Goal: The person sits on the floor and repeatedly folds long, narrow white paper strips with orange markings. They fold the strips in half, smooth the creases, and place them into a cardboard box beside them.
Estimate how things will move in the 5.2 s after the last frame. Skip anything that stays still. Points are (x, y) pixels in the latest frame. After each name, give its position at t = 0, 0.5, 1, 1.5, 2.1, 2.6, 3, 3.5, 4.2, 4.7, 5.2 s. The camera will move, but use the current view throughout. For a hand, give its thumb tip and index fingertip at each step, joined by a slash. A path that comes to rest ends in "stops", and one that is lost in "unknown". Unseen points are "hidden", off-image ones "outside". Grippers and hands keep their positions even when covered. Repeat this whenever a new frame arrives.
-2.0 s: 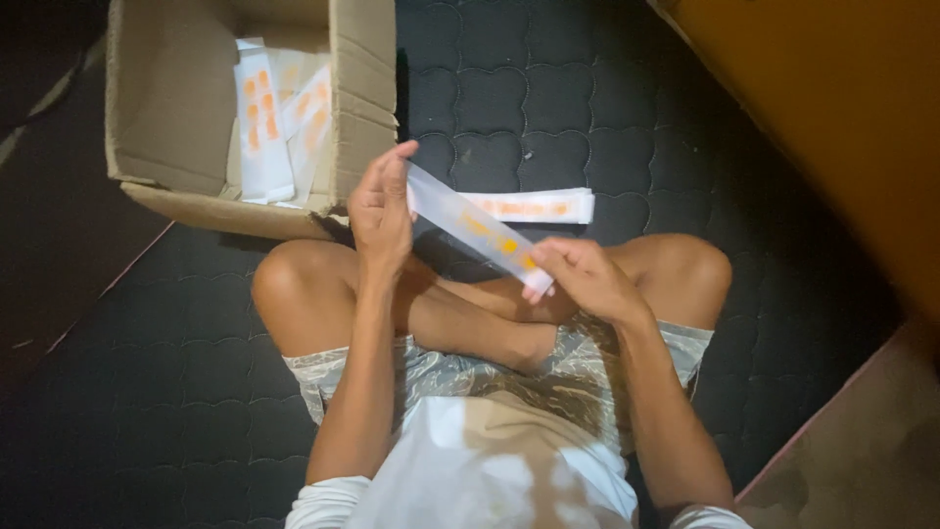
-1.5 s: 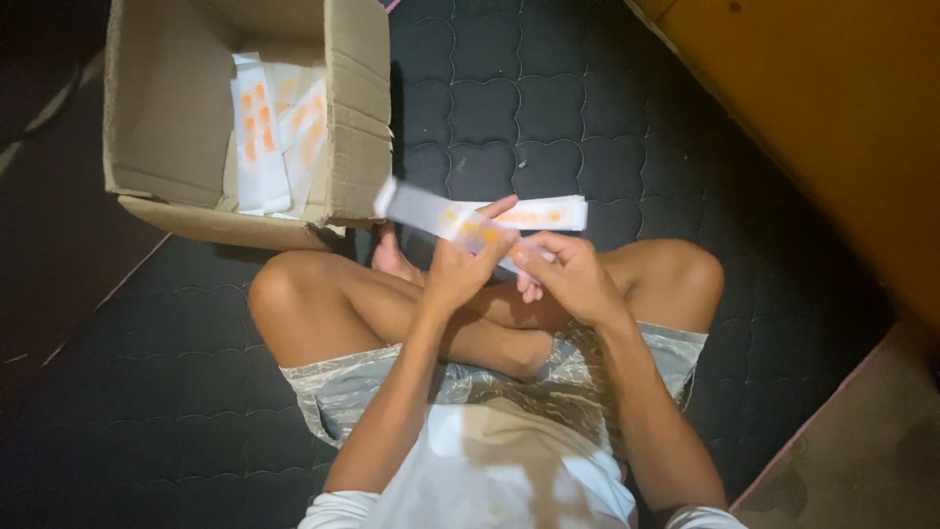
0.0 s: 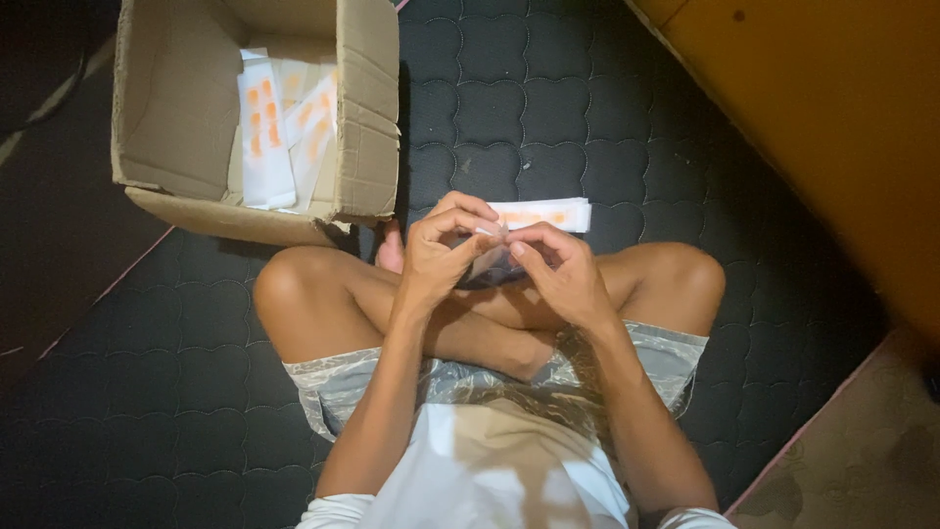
white strip with orange markings: (492, 256) (505, 238) (525, 234) (576, 224) (551, 243) (547, 239) (571, 242) (519, 237) (511, 266) (490, 252) (446, 239)
left hand: (508, 239)/(500, 231) (525, 261)/(511, 231) (501, 255)/(497, 260) (468, 232)/(459, 192) (539, 266)/(540, 215) (484, 253)/(487, 248) (491, 234)/(502, 228) (435, 233)/(445, 228) (522, 273)/(514, 268) (495, 221)/(479, 219) (391, 214)/(383, 219)
right hand: (511, 245)/(504, 237) (524, 236)/(523, 227) (576, 211)/(572, 218) (617, 220)/(617, 225) (574, 243)/(593, 203) (612, 222)/(622, 214) (512, 250)/(515, 237) (583, 225)/(582, 213) (530, 274)/(550, 207) (504, 253)/(496, 260) (535, 259)/(533, 247)

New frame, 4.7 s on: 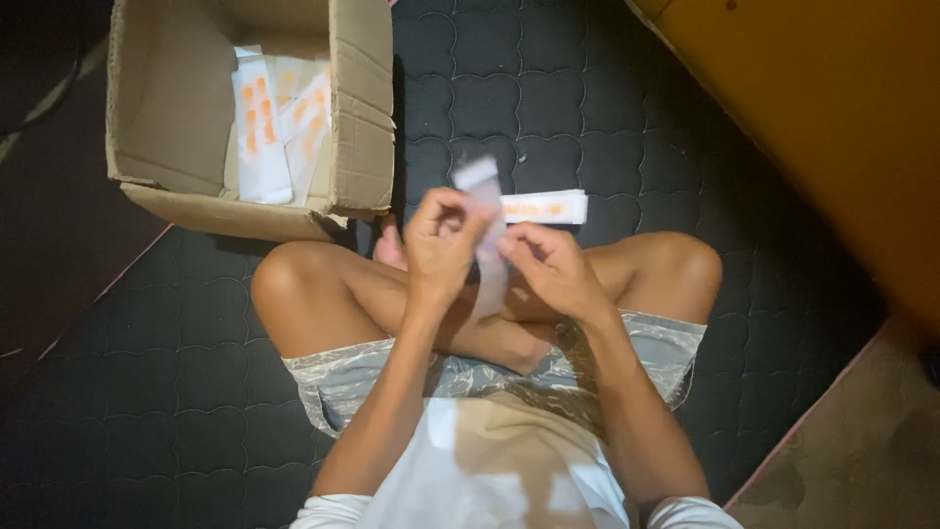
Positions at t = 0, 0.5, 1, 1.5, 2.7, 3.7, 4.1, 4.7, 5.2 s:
cardboard box: (251, 115) (251, 115) (251, 115) (251, 115) (257, 109) (271, 112) (236, 101) stops
white strip with orange markings: (488, 242) (444, 230) (514, 205) stops
white strip with orange markings: hidden hidden hidden hidden hidden (331, 134) (449, 194) (510, 218) (477, 268)
left hand: (493, 211)/(476, 209) (389, 206)/(380, 212) (442, 196)/(439, 195) (458, 220)/(427, 185) (338, 151)/(329, 135) (351, 152)/(335, 147) (431, 219)/(447, 197) (469, 237)/(472, 206) (485, 260)/(482, 210)
right hand: (502, 243)/(494, 251) (533, 250)/(531, 238) (587, 198)/(590, 195) (571, 207)/(588, 177) (354, 150)/(397, 97) (363, 178)/(398, 122) (528, 159)/(474, 151) (612, 195)/(565, 174) (537, 237)/(527, 227)

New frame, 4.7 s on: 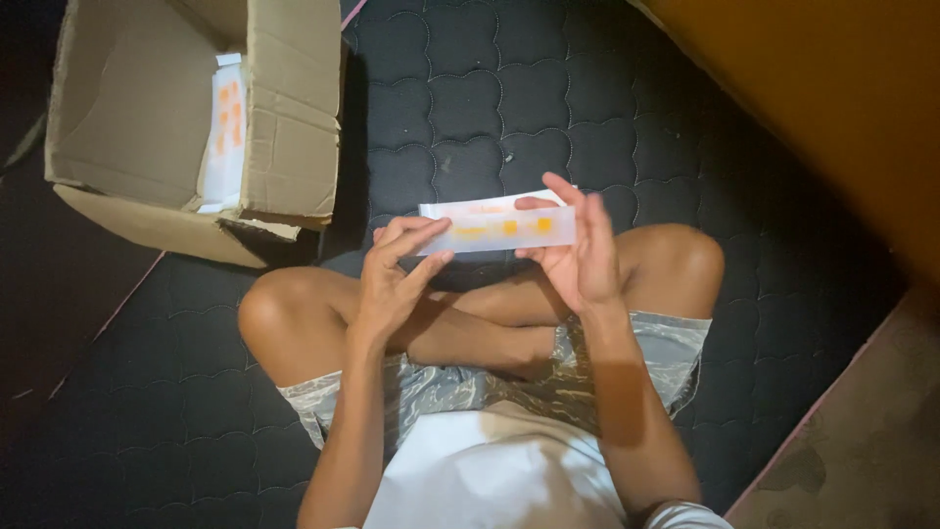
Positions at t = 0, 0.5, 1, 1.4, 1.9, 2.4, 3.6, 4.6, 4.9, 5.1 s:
white strip with orange markings: (492, 229) (459, 288) (516, 258) (488, 244) (507, 252) (458, 173) (467, 246) (464, 255) (479, 251) (477, 248)
left hand: (450, 254)/(449, 221) (466, 280)/(459, 227) (456, 276)/(462, 268) (417, 242)/(423, 238) (430, 249)/(436, 249) (446, 266)/(427, 208) (446, 185)/(468, 170) (480, 238)/(490, 223) (408, 226)/(420, 211) (408, 231)/(420, 210)
right hand: (597, 196)/(547, 176) (520, 250)/(508, 240) (614, 212)/(607, 199) (591, 222)/(591, 206) (514, 236)/(497, 223) (543, 244)/(554, 219) (472, 220)/(490, 259) (529, 271)/(517, 259) (565, 266)/(553, 251) (562, 261)/(551, 238)

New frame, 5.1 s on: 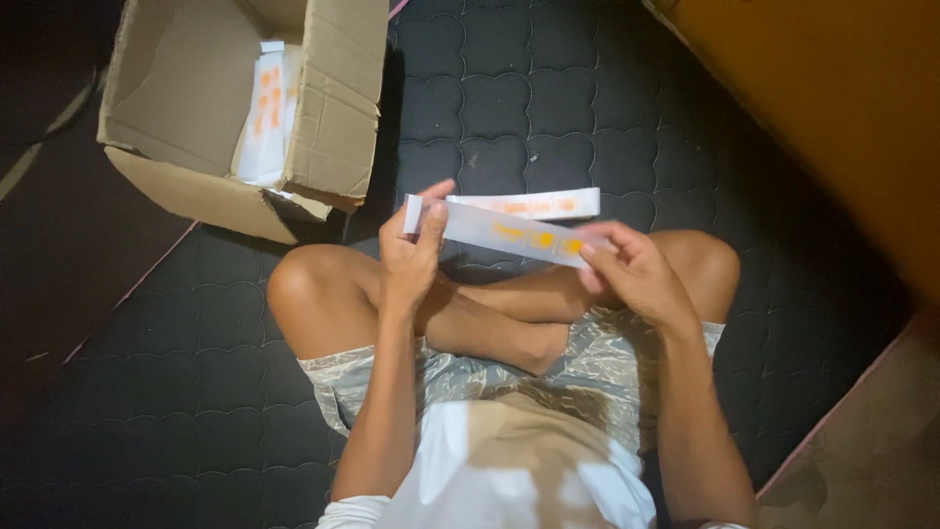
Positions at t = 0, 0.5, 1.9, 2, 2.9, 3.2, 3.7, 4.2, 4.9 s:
white strip with orange markings: (504, 234) (512, 230) (453, 189) (445, 217) (499, 273) (504, 275) (546, 222) (549, 243) (494, 249)
left hand: (441, 211)/(452, 193) (506, 249)/(496, 220) (468, 220)/(474, 198) (538, 257)/(530, 220) (507, 244)/(512, 241) (525, 263)/(529, 258) (452, 242)/(455, 228) (464, 236)/(468, 231) (432, 205)/(442, 199)
right hand: (584, 252)/(575, 230) (511, 246)/(496, 240) (551, 242)/(548, 226) (535, 249)/(532, 230) (557, 242)/(555, 215) (517, 252)/(513, 245) (649, 202)/(644, 200) (541, 227)/(533, 218) (545, 268)/(546, 254)

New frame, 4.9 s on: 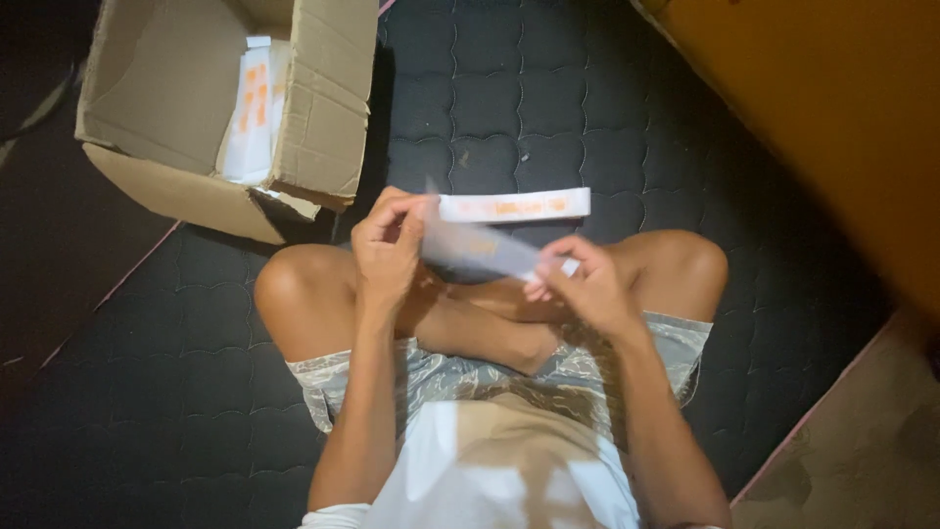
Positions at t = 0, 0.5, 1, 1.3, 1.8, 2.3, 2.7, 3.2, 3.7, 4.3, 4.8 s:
cardboard box: (226, 109) (226, 109) (226, 109) (226, 109) (226, 109) (226, 109) (226, 109) (226, 109) (226, 109) (313, 105) (315, 103)
white strip with orange markings: (488, 247) (496, 221) (502, 263) (503, 270) (557, 267) (544, 209) (517, 203) stops
left hand: (425, 202)/(435, 197) (411, 215)/(435, 213) (501, 253)/(516, 245) (494, 249)/(517, 254) (532, 307)/(535, 309) (439, 207)/(460, 216) (444, 194)/(442, 186) (467, 230)/(464, 179) (450, 189)/(447, 170) (389, 191)/(393, 188) (390, 178)/(360, 150)
right hand: (538, 266)/(539, 252) (563, 246)/(563, 232) (512, 252)/(511, 234) (519, 252)/(511, 244) (619, 224)/(615, 229) (654, 199)/(647, 189) (584, 193)/(586, 183) (554, 227)/(557, 178) (558, 223)/(555, 174) (412, 161)/(430, 141) (419, 188)/(437, 171)

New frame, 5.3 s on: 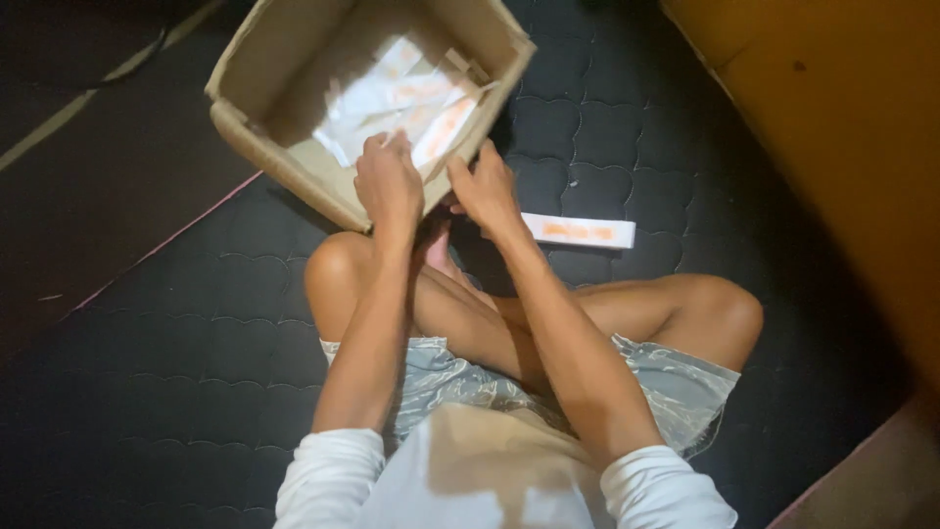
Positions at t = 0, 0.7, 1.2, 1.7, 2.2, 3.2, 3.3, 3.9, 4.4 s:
cardboard box: (370, 91) (348, 79) stops
white strip with orange markings: (411, 118) (539, 248) (541, 266) (527, 285) (559, 263) (602, 250) (619, 239) (558, 217) (579, 233)
left hand: (399, 138)/(405, 145) (514, 264)/(533, 246) (548, 258)/(549, 244) (576, 263)/(576, 278) (499, 257)/(494, 231) (520, 236)/(522, 233) (540, 224)/(542, 222) (487, 214)/(491, 201) (514, 216)/(520, 188)
right hand: (452, 160)/(465, 149) (599, 213)/(605, 192) (598, 241)/(590, 232) (588, 249)/(580, 240) (665, 264)/(660, 247) (666, 255)/(660, 239) (589, 245)/(591, 219) (645, 227)/(638, 214) (646, 250)/(646, 235)

